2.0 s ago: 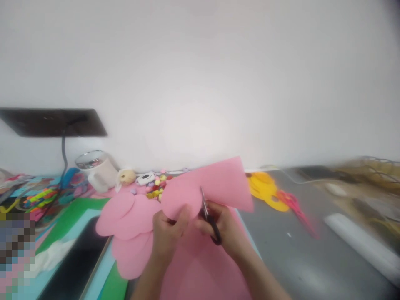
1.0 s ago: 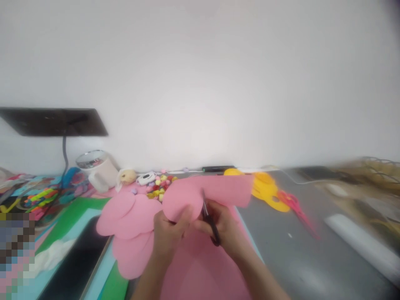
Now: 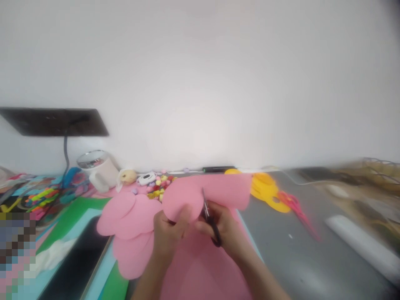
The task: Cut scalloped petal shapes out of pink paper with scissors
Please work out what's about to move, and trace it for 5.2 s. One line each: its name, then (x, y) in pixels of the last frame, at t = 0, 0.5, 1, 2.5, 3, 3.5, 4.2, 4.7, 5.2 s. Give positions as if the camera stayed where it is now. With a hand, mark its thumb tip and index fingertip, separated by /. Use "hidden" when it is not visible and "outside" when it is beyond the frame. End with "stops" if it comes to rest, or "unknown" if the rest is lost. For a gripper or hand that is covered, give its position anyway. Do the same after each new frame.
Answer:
pink paper sheet with cut-out edges: (225, 190) (225, 192) (225, 192) hidden (225, 196) (224, 196) (222, 199) (218, 200) (218, 199)
right hand: (190, 224)/(203, 221) (191, 227)/(204, 223) (192, 227)/(202, 222) (187, 227)/(202, 222) (189, 227)/(199, 222) (192, 226)/(201, 224) (187, 230)/(195, 225) (188, 230)/(195, 222) (188, 229)/(197, 221)

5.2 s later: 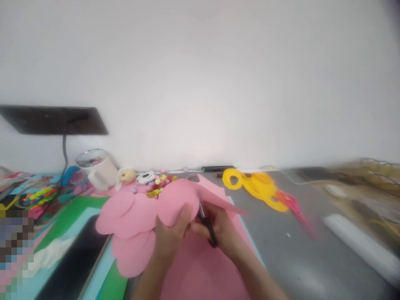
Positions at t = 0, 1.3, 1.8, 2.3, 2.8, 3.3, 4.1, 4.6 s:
right hand: (187, 228)/(195, 219) (193, 228)/(198, 222) (188, 229)/(196, 220) (188, 225)/(202, 220) (193, 225)/(201, 219) (196, 226)/(198, 217) (191, 229)/(193, 220) (191, 225)/(198, 218)

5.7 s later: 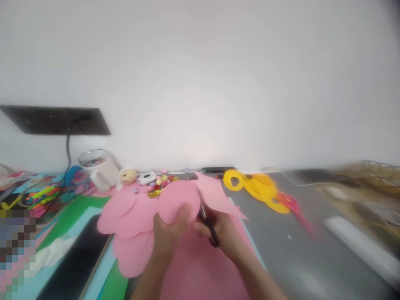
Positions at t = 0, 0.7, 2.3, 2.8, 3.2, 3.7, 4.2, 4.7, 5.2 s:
left hand: (186, 204)/(175, 211) (188, 204)/(174, 230) unknown
right hand: (197, 228)/(199, 220) (198, 228)/(201, 221) (186, 230)/(194, 221) (184, 231)/(196, 224) (184, 227)/(194, 223) (186, 229)/(196, 226) (190, 230)/(196, 226) (187, 229)/(194, 226) (191, 229)/(197, 222)

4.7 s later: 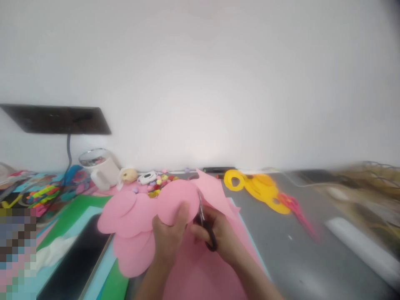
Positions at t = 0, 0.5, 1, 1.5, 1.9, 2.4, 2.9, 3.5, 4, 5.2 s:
left hand: (190, 204)/(183, 222) (187, 204)/(182, 222) (188, 204)/(185, 217) (189, 206)/(183, 222) (188, 205)/(177, 231) (186, 205)/(178, 231) (188, 205)/(178, 231) (186, 205)/(175, 232) (184, 204)/(174, 231) (185, 204)/(173, 230)
right hand: (187, 229)/(194, 226) (191, 229)/(197, 223) (193, 228)/(204, 224) (195, 229)/(203, 224) (196, 230)/(199, 224) (195, 229)/(200, 224) (194, 225)/(208, 229) (196, 227)/(205, 229) (197, 227)/(202, 228) (198, 227)/(207, 231)

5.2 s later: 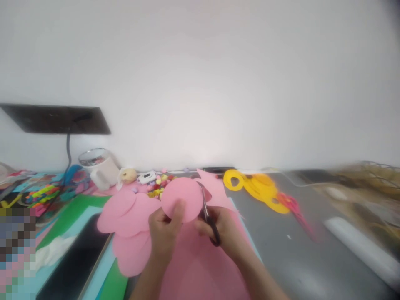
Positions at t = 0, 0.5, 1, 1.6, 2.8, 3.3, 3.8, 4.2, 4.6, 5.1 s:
black-handled scissors: (208, 217) (208, 218) (216, 206) (222, 202) (220, 206) (212, 213) (227, 204) (209, 215) (214, 208) (211, 212)
pink paper circle: (182, 199) (182, 199) (183, 199) (191, 197) (191, 197) (186, 201) (193, 195) (184, 198) (185, 197) (182, 201)
left hand: (184, 204)/(173, 229) (183, 204)/(172, 229) (186, 203)/(173, 229) (161, 198)/(182, 222) (182, 198)/(176, 223) (178, 197)/(170, 221) (190, 203)/(183, 222) (177, 198)/(173, 224) (177, 197)/(176, 216) (175, 198)/(172, 220)
right hand: (197, 226)/(206, 230) (197, 227)/(203, 230) (201, 208)/(202, 209) (205, 202)/(207, 201) (202, 205)/(205, 205) (196, 216)/(205, 217) (209, 203)/(214, 199) (193, 223)/(202, 222) (200, 213)/(204, 215) (195, 218)/(203, 218)

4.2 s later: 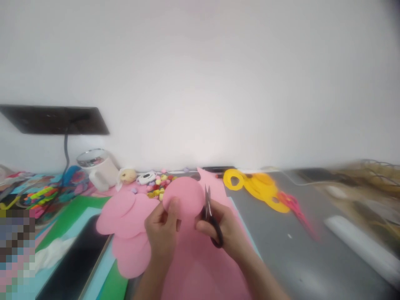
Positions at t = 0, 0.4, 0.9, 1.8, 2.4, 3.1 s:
black-handled scissors: (209, 216) (214, 208) (211, 212) (208, 216) (208, 216) (216, 205)
pink paper circle: (184, 198) (184, 198) (181, 201) (181, 203) (181, 202) (131, 199)
left hand: (177, 198)/(173, 224) (177, 197)/(176, 216) (175, 198)/(172, 221) (176, 199)/(167, 225) (176, 199)/(166, 225) (140, 201)/(145, 201)
right hand: (193, 224)/(202, 223) (200, 213)/(204, 216) (195, 218)/(204, 219) (192, 225)/(206, 225) (191, 224)/(202, 225) (204, 201)/(203, 194)

